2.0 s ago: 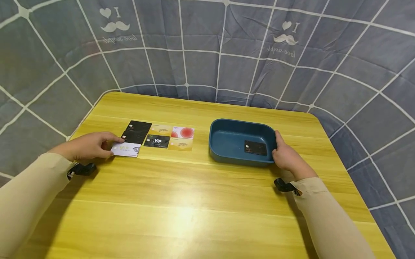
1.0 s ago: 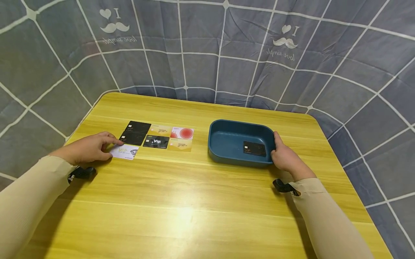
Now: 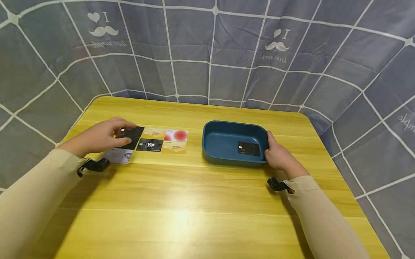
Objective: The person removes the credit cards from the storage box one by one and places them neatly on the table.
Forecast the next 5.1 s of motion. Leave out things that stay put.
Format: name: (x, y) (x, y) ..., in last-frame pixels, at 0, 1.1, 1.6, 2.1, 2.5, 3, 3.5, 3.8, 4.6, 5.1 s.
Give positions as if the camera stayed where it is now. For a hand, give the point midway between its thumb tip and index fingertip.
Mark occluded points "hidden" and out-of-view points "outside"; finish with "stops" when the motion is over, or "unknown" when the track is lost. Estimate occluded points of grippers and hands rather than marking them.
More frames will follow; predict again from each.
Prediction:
left hand: (133, 134) (249, 138) (246, 151) (245, 150) (247, 148) stops

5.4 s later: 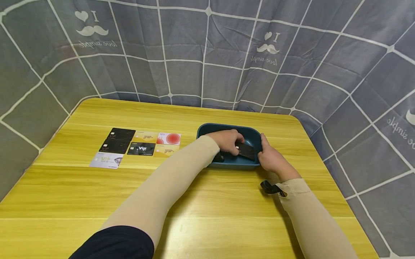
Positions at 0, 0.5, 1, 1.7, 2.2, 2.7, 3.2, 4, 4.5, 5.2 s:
plain black card: (244, 150) (247, 150) (246, 147) (245, 145) (246, 143) (243, 134) (214, 127) (143, 154) (137, 163) (137, 164)
left hand: (239, 149) (240, 149) (241, 146) (242, 143) (243, 140) (238, 131) (207, 125) (136, 152) (128, 162) (130, 163)

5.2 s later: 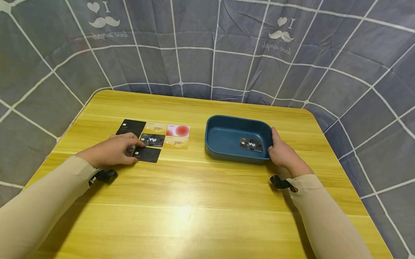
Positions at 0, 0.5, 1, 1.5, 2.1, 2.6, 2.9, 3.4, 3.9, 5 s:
left hand: (140, 154) (140, 154) (139, 154) (139, 153) (180, 122) (248, 113) (260, 117) (250, 137) (247, 142) (247, 142)

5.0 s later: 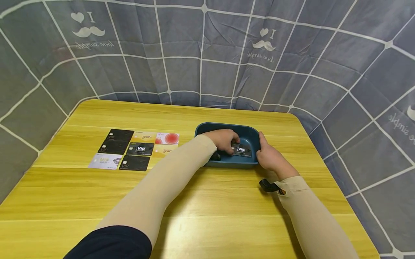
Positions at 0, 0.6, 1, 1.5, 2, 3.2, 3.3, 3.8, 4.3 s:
black VIP card: (241, 150) (239, 147) (239, 147) (240, 147) (238, 136) (161, 156) (159, 158) (158, 159) (160, 156)
left hand: (235, 149) (235, 145) (234, 145) (234, 145) (231, 137) (154, 156) (153, 158) stops

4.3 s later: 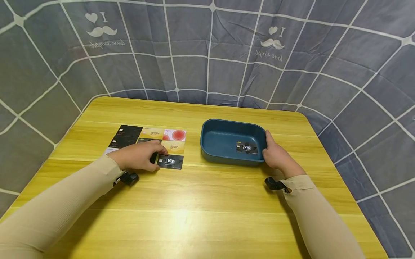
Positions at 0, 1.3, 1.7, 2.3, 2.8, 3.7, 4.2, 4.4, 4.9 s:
black VIP card: (170, 162) (169, 161) (169, 160) (161, 159) stops
left hand: (161, 163) (160, 162) (161, 161) (181, 139) (238, 125) (247, 137) (240, 148) stops

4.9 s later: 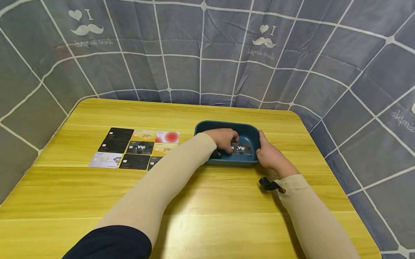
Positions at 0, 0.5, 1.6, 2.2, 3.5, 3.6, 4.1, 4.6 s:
left hand: (234, 148) (233, 147) (237, 143) (237, 142) (237, 136) stops

